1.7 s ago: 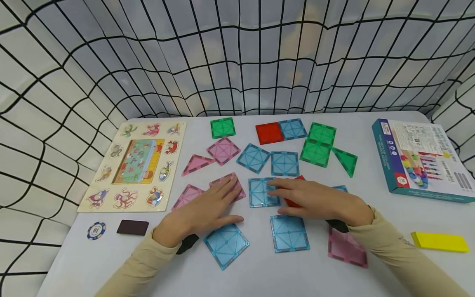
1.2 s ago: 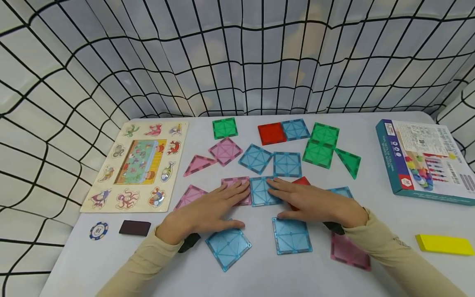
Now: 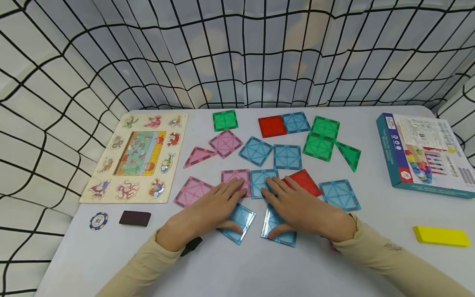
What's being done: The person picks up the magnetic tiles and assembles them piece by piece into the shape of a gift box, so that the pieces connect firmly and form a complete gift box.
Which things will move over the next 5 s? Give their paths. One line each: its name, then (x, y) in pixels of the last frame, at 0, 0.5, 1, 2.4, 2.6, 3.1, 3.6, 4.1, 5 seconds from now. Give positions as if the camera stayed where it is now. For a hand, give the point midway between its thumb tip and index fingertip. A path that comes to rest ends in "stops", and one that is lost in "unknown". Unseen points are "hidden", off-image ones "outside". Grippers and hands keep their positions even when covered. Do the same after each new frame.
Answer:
blue square magnetic tile: (237, 222) (240, 214) (235, 213) (244, 214) stops
blue square magnetic tile: (280, 225) (279, 224) (278, 222) (270, 213) stops
red square magnetic tile: (304, 185) (304, 185) (304, 185) (297, 187) (293, 184) (296, 181) stops
blue square magnetic tile: (340, 196) (340, 196) (340, 196) (340, 196) (340, 196) (340, 196) (338, 197) (332, 199) (318, 221)
pink square magnetic tile: (333, 246) (333, 246) (333, 246) (333, 246) (333, 246) (333, 246) (333, 246) (350, 239) (346, 254)
left hand: (234, 211) (236, 211) (233, 208) (250, 207) unknown
right hand: (257, 213) (260, 215) (266, 228) (286, 194) (282, 192) (303, 195) (320, 198) (314, 204) (300, 220)

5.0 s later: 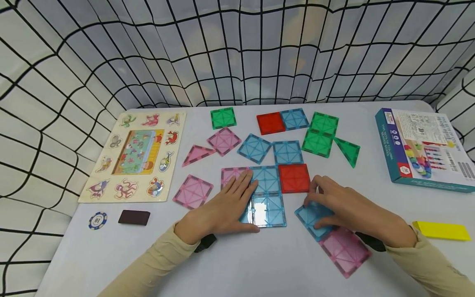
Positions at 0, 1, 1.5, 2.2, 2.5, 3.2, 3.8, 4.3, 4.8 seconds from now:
blue square magnetic tile: (316, 218) (300, 208) (301, 208) (299, 211) stops
pink square magnetic tile: (345, 250) (326, 208) (333, 206) (331, 212) stops
green square magnetic tile: (318, 143) (318, 143) (318, 143) (318, 143) (318, 143) (319, 147) (319, 146) (320, 137) (322, 133)
right hand: (299, 217) (299, 206) (314, 207) (310, 214) (304, 187) (305, 154) (306, 151) (312, 138) (316, 138)

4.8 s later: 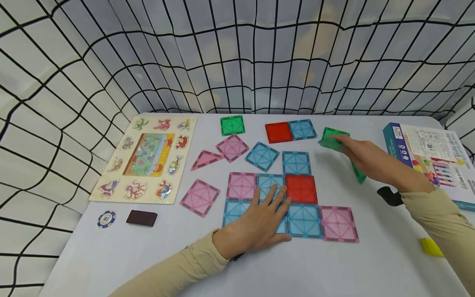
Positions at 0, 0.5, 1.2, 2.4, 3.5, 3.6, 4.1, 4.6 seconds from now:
green square magnetic tile: (331, 143) (333, 185) stops
pink square magnetic tile: (200, 198) (200, 198) (200, 198) (206, 197) (266, 245) stops
left hand: (281, 216) (280, 216) (269, 193) (208, 194) (261, 240) (267, 245) (273, 248) (269, 251)
right hand: (324, 148) (325, 194) (291, 184) (281, 188) (275, 201) (275, 201) (281, 195) (319, 140)

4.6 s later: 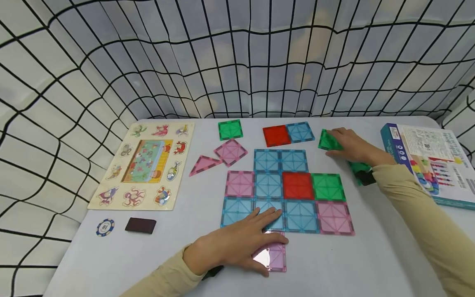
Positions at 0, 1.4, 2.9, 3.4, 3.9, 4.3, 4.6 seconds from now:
pink square magnetic tile: (240, 184) (240, 184) (241, 180) (246, 177) (243, 173) stops
blue square magnetic tile: (237, 212) (237, 212) (240, 210) (245, 207) (242, 203) stops
blue square magnetic tile: (269, 213) (269, 213) (269, 213) (269, 213) (264, 208) stops
red square magnetic tile: (298, 186) (298, 186) (298, 186) (298, 186) (291, 180) stops
blue square magnetic tile: (301, 216) (301, 216) (301, 216) (301, 216) (296, 209) (293, 205) (293, 205)
pink square magnetic tile: (335, 218) (335, 218) (337, 215) (336, 214) (328, 210) stops
green square magnetic tile: (328, 187) (328, 187) (329, 184) (327, 184) (320, 180) stops
green square magnetic tile: (330, 140) (306, 252) (306, 251) (306, 251) (298, 244) (288, 244) (281, 239)
pink square magnetic tile: (270, 253) (270, 253) (270, 253) (270, 253) (262, 243) stops
left hand: (268, 256) (261, 249) (217, 185) (230, 184) (231, 177) stops
right hand: (317, 142) (290, 253) (339, 187) (330, 192) (316, 187) (268, 251) (259, 246)

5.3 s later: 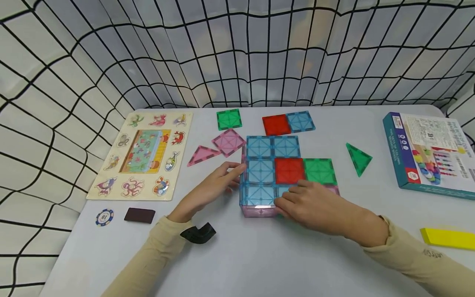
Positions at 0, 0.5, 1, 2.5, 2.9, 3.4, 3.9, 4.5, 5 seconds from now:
pink square magnetic tile: (332, 190) (332, 190) (332, 190) (332, 190) (332, 190) (319, 195) (315, 194) stops
green square magnetic tile: (320, 171) (320, 171) (320, 171) (320, 171) (320, 171) (312, 164) (308, 164) (308, 164) (305, 169)
green square magnetic tile: (291, 220) (299, 213) stops
left hand: (233, 167) (234, 166) (236, 141) (238, 145) (237, 146) (236, 147) (235, 147) (239, 148) (237, 151)
right hand: (271, 209) (280, 142) (286, 131) (318, 147) (332, 155) (313, 167) (297, 149) (285, 147) (285, 126)

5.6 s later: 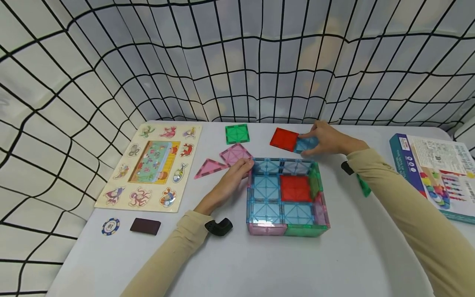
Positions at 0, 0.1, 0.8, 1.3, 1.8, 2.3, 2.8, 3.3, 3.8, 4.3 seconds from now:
blue square magnetic tile: (306, 144) (305, 145) (308, 130) (269, 162) (264, 173) stops
red square magnetic tile: (284, 139) (284, 140) (283, 139) (283, 139) (283, 139) (283, 139) (283, 139) (281, 141) (307, 149) (307, 165)
right hand: (291, 146) (291, 147) (297, 131) (255, 162) (249, 174) (249, 173) (282, 137) (274, 142) (298, 149) (296, 163)

